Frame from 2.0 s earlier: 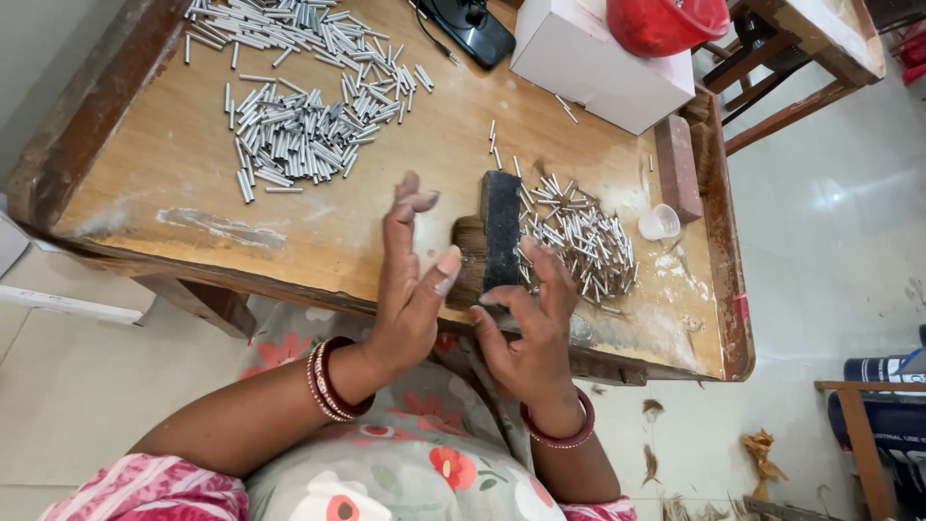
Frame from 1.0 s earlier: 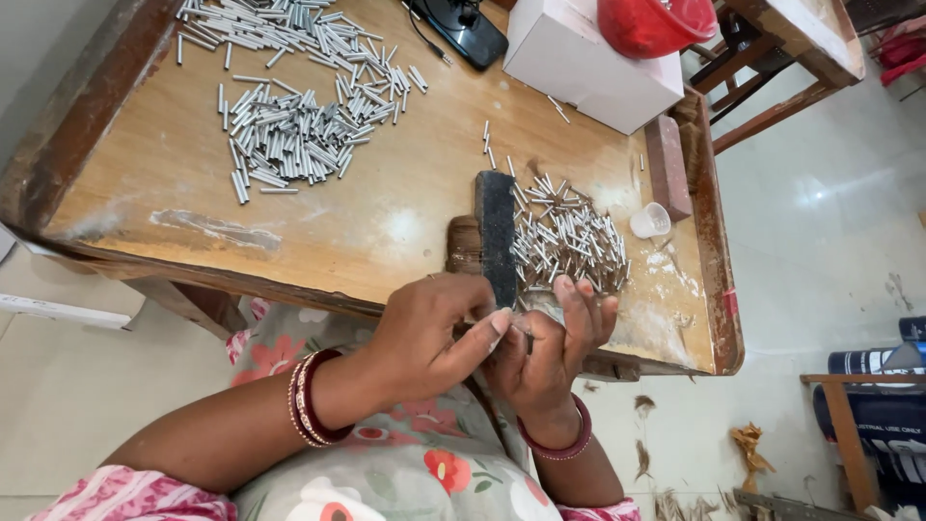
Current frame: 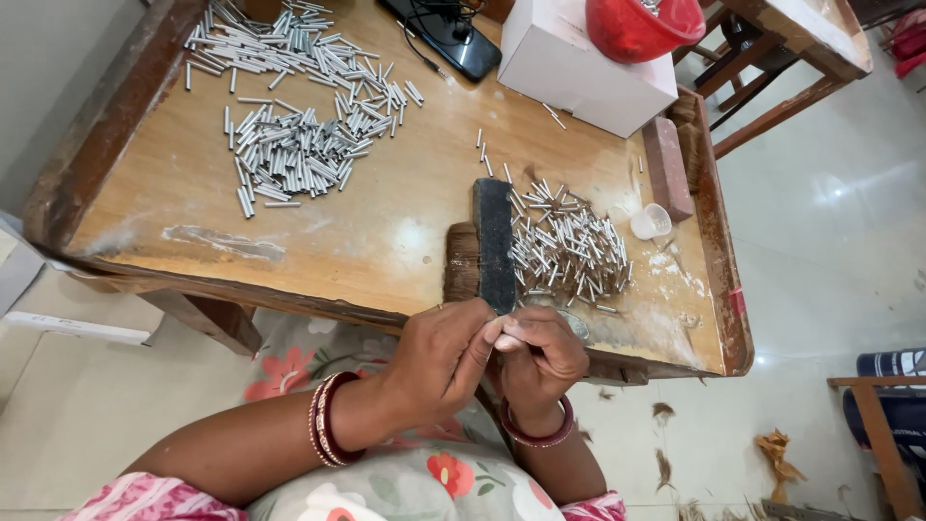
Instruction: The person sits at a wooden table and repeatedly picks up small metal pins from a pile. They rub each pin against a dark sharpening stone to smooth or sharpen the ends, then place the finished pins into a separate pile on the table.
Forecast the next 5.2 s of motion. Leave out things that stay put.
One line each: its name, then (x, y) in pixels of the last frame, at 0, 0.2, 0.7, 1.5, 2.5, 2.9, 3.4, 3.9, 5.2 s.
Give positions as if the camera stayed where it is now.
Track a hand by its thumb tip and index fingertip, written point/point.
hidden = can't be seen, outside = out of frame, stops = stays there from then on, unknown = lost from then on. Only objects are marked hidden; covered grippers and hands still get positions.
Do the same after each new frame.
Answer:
tuft of brown bristles: (506, 330) (511, 333) (526, 319) (547, 336) hidden hidden hidden hidden hidden
left hand: (498, 327)/(481, 337) (497, 333)/(493, 322) (377, 175)/(385, 154) (508, 310)/(512, 311) (509, 324)/(514, 324) (468, 312)/(479, 225) (432, 263)/(396, 210) (458, 309)/(448, 299) (373, 158)/(374, 147)
right hand: (500, 330)/(509, 327) (519, 331)/(523, 329) (542, 329)/(547, 323) (544, 341)/(552, 331) (527, 340)/(541, 334) (516, 305)/(530, 286) (468, 311)/(473, 306) (472, 302)/(477, 295) (552, 327)/(555, 319)

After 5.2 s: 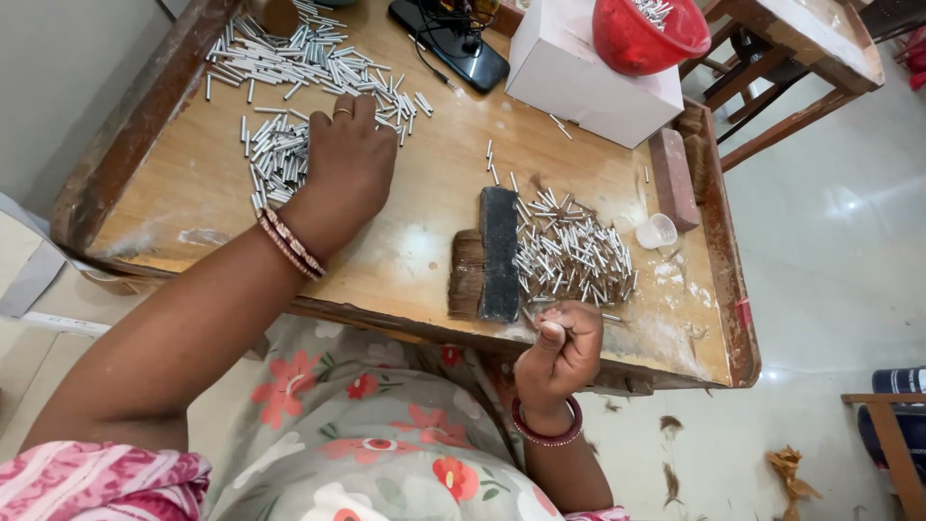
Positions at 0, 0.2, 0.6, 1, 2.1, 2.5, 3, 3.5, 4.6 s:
small silver metal tube: hidden hidden (526, 310) (528, 325) (526, 336) (525, 338) hidden hidden hidden
tuft of brown bristles: (532, 320) (530, 315) (545, 323) (550, 339) hidden hidden hidden hidden hidden
left hand: (376, 160)/(377, 148) (378, 160)/(384, 147) (514, 301)/(517, 303) (509, 310)/(513, 312) (514, 335)/(516, 342) (511, 338)/(519, 342) (491, 291)/(489, 245) (490, 294)/(472, 222) (499, 325)/(488, 307)
right hand: (551, 326)/(554, 319) (547, 321)/(550, 316) (557, 333)/(551, 324) (544, 344)/(550, 334) (530, 340)/(538, 337) (526, 344)/(541, 343) (556, 273)/(562, 269) (489, 321)/(497, 305) (523, 336)/(534, 328)

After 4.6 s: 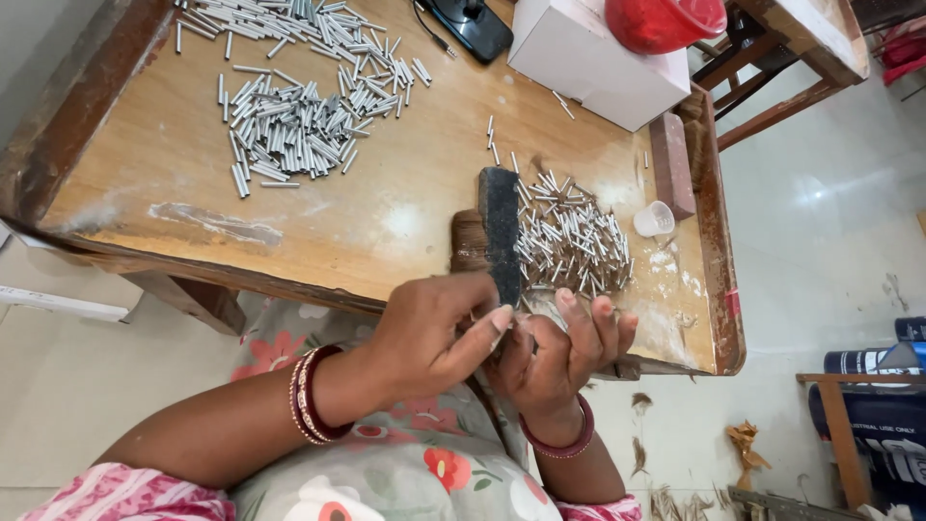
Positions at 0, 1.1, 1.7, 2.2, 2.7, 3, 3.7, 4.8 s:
small silver metal tube: hidden hidden hidden (528, 299) (533, 324) (532, 330) (533, 339) hidden
tuft of brown bristles: (515, 324) (517, 323) (662, 340) (551, 320) (556, 340) hidden hidden hidden
left hand: (501, 320)/(489, 301) (503, 326)/(491, 326) (328, 168)/(333, 165) (521, 292)/(527, 287) (513, 306)/(518, 309) (520, 327)/(527, 325) (522, 337)/(526, 344) (456, 308)/(472, 253)
right hand: (524, 331)/(534, 322) (515, 322)/(520, 320) (673, 348)/(668, 340) (564, 333)/(555, 320) (549, 344)/(554, 329) (528, 339)/(548, 336) (535, 342)/(545, 340) (502, 307)/(514, 289)

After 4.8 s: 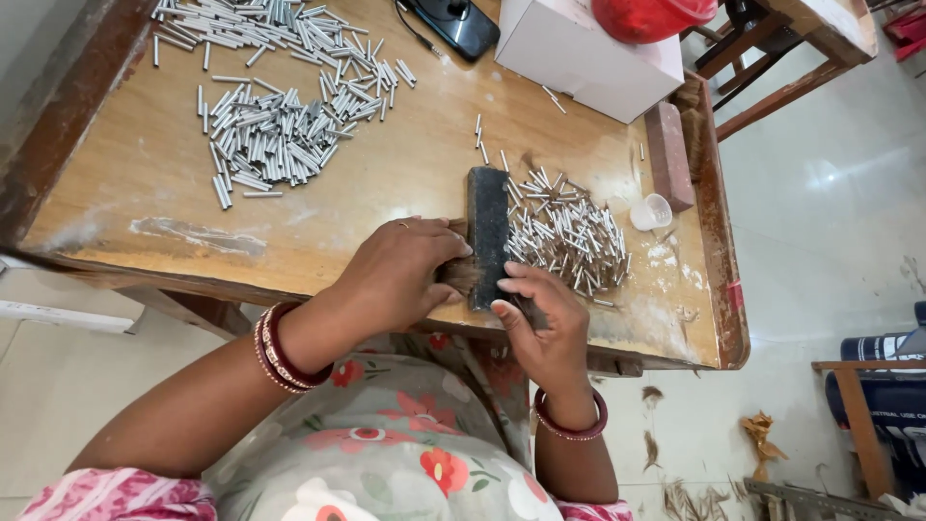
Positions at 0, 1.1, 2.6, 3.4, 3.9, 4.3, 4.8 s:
small silver metal tube: hidden (339, 202) (339, 202) (436, 263) (491, 298) (503, 311) (504, 320)
tuft of brown bristles: hidden hidden (522, 303) (519, 309) (515, 313) (533, 322) hidden
left hand: (449, 304)/(464, 247) (425, 252)/(401, 195) (450, 276)/(441, 293) (380, 216)/(371, 202) (493, 298)/(501, 298) (486, 294)/(493, 300) (495, 318)/(498, 315)
right hand: (495, 301)/(507, 282) (464, 278)/(467, 270) (535, 303)/(534, 297) (529, 314)/(533, 304) (526, 323)/(521, 313) (536, 334)/(536, 319) (505, 336)/(524, 326)

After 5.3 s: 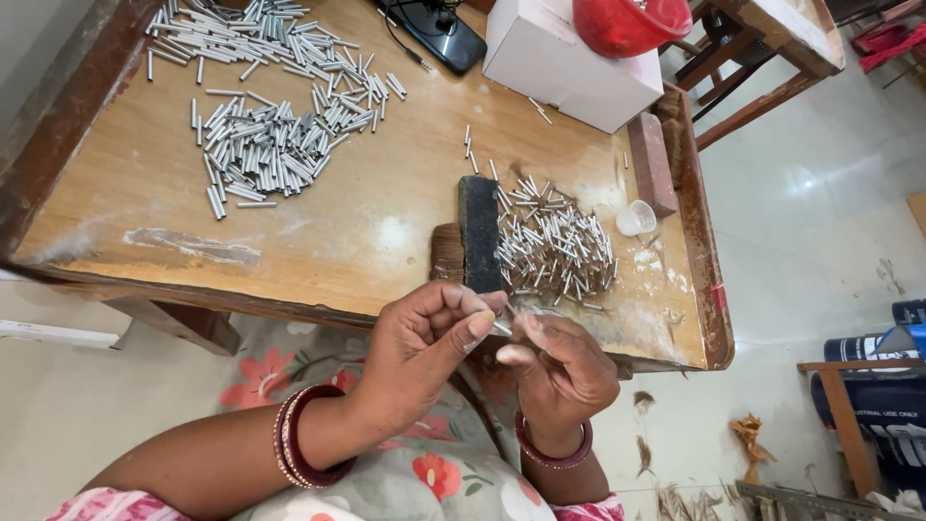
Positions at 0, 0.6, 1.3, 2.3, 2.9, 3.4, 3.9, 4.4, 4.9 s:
small silver metal tube: hidden hidden hidden hidden hidden (519, 296) (515, 324) (510, 330) (516, 337)
tuft of brown bristles: hidden hidden hidden (504, 332) (526, 324) (525, 325) (537, 338) (523, 340) hidden
left hand: (484, 321)/(484, 322) (426, 274)/(430, 212) (439, 310)/(433, 296) (490, 325)/(475, 335) (316, 169)/(317, 166) (493, 303)/(503, 290) (495, 312)/(501, 313) (494, 325)/(497, 319) (497, 330)/(502, 332)
right hand: (502, 344)/(530, 322) (485, 309)/(496, 294) (455, 301)/(459, 295) (500, 333)/(506, 328) (529, 328)/(534, 319) (535, 338)/(530, 325) (536, 349)/(537, 333) (504, 356)/(542, 325) (517, 339)/(531, 338)

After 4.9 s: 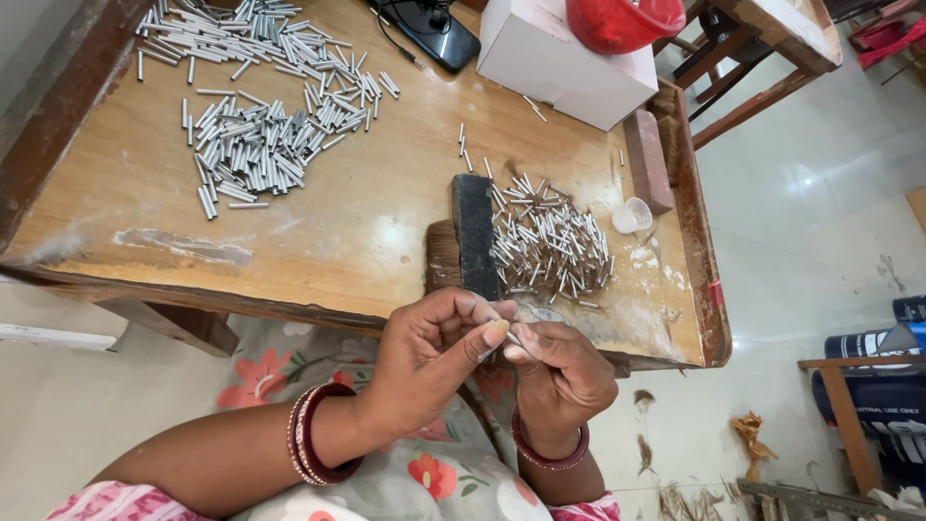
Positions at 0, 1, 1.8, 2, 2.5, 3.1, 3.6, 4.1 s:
tuft of brown bristles: hidden hidden hidden (455, 303) (496, 335) (522, 332) (527, 325) (531, 329)
left hand: (492, 328)/(496, 330) (471, 322)/(453, 238) (433, 315)/(428, 300) (431, 314)/(428, 298) (481, 332)/(470, 336) (371, 195)/(378, 181) (376, 162)/(388, 154) (493, 306)/(498, 310)
right hand: (512, 338)/(526, 337) (481, 313)/(489, 298) (448, 307)/(454, 301) (477, 303)/(481, 298) (488, 337)/(500, 321) (533, 341)/(535, 329) (539, 333)/(542, 324) (541, 340)/(535, 328)

